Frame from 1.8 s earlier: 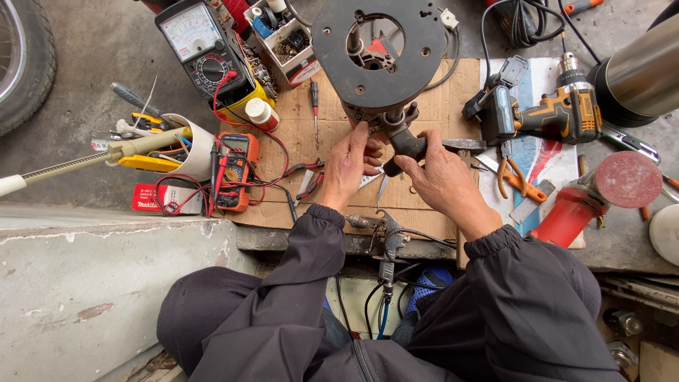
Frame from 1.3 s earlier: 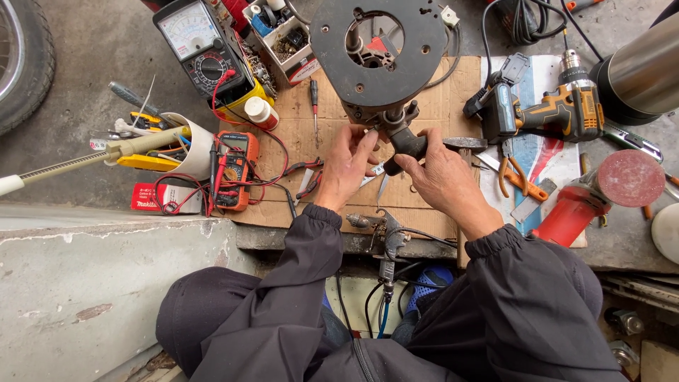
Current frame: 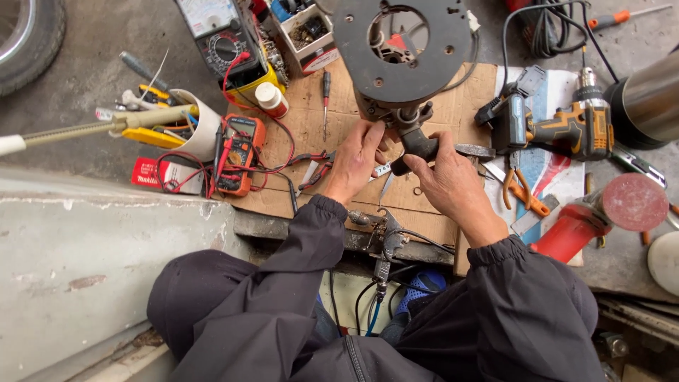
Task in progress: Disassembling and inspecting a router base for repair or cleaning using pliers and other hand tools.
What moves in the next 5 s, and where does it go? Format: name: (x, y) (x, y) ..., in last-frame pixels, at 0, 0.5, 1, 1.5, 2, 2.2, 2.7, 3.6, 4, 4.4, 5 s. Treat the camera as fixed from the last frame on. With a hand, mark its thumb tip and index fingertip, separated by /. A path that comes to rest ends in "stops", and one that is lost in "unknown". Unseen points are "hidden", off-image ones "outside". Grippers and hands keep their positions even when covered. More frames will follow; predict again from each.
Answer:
plunge router with round black base: (401, 70) (402, 70) (400, 68) (397, 63) (391, 65) (389, 65) (388, 67) (387, 67) (387, 68) stops

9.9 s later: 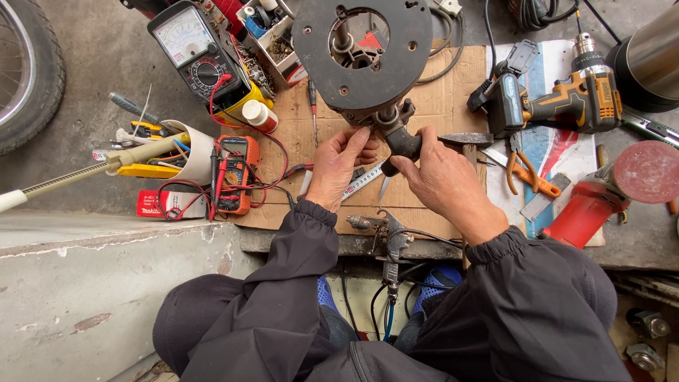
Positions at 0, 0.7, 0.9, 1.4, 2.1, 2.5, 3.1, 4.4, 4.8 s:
plunge router with round black base: (364, 69) (365, 68) (368, 69) (372, 66) (366, 67) (368, 67) (372, 69) (372, 67) (396, 53)
left hand: (365, 132)/(367, 134) (365, 131)/(367, 132) (367, 132)/(369, 134) (370, 150)/(370, 142) (364, 133)/(370, 139) (367, 132)/(369, 135) (371, 135)/(369, 132) (345, 127)/(353, 130) (318, 8)/(329, 24)
right hand: (399, 160)/(421, 143) (398, 162)/(422, 141) (399, 164)/(423, 144) (396, 169)/(422, 147) (399, 164)/(422, 144) (400, 164)/(422, 143) (401, 164)/(424, 143) (393, 165)/(424, 142) (402, 147)/(430, 129)

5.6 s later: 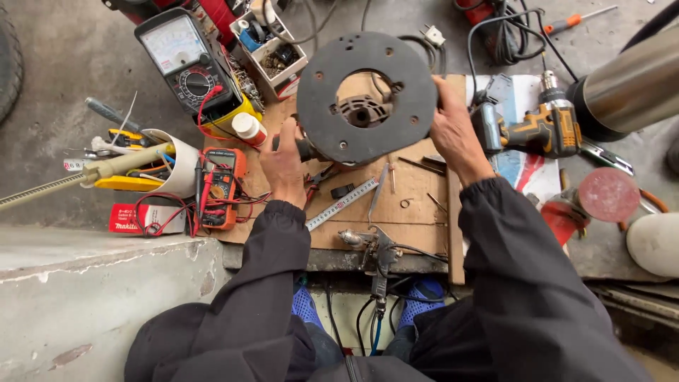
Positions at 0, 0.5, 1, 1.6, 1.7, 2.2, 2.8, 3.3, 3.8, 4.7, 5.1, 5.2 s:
plunge router with round black base: (363, 108) (344, 114) (348, 125) stops
red and black needle-nose pliers: (318, 179) (318, 179) (318, 179) (318, 179) (318, 179) (321, 190) (328, 213) (476, 247) (403, 198) stops
left hand: (287, 120)/(299, 134) (271, 124)/(282, 139) (278, 137)/(268, 100) (249, 217)/(249, 203) (277, 220)/(277, 206) (312, 200)/(306, 186) (319, 224)/(321, 206) (492, 262)/(472, 222) (377, 96)/(347, 62) (369, 94)/(346, 70) stops
right hand: (420, 99)/(417, 79) (584, 183)/(565, 193) (453, 265)/(453, 254) (397, 249)/(403, 229) (402, 250)/(407, 226) (438, 267)/(438, 248) (454, 281)/(443, 267) (465, 270)/(457, 286) (402, 218)/(394, 211) (403, 205)/(390, 209) stops

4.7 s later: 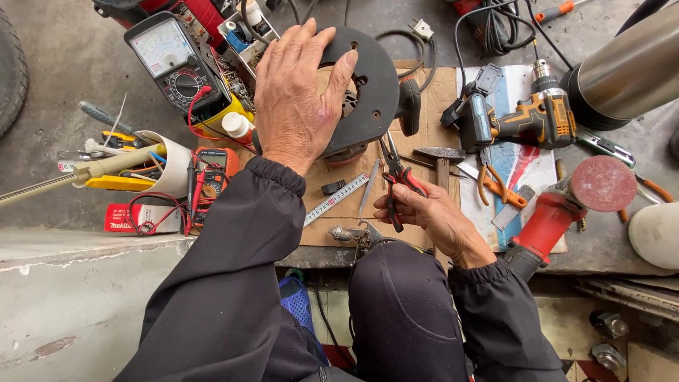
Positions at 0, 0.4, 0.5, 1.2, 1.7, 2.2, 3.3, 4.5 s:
right hand: (398, 187)/(386, 192) (398, 187)/(387, 191) (398, 186)/(388, 192) (394, 186)/(410, 173) (401, 181)/(381, 179) (403, 183)/(383, 180) (390, 185)/(401, 170) (396, 184)/(409, 167)

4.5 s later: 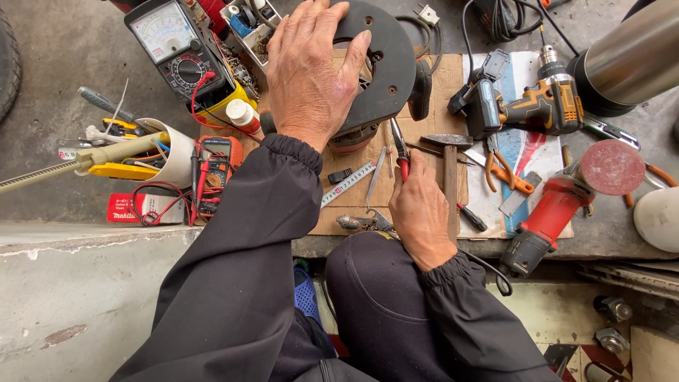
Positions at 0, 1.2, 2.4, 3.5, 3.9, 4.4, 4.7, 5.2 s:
right hand: (398, 171)/(411, 154) (393, 174)/(398, 178) (394, 169)/(396, 178) (389, 171)/(403, 158) (389, 171)/(405, 157) (388, 167)/(392, 173) (398, 163)/(387, 170) (391, 169)/(395, 176)

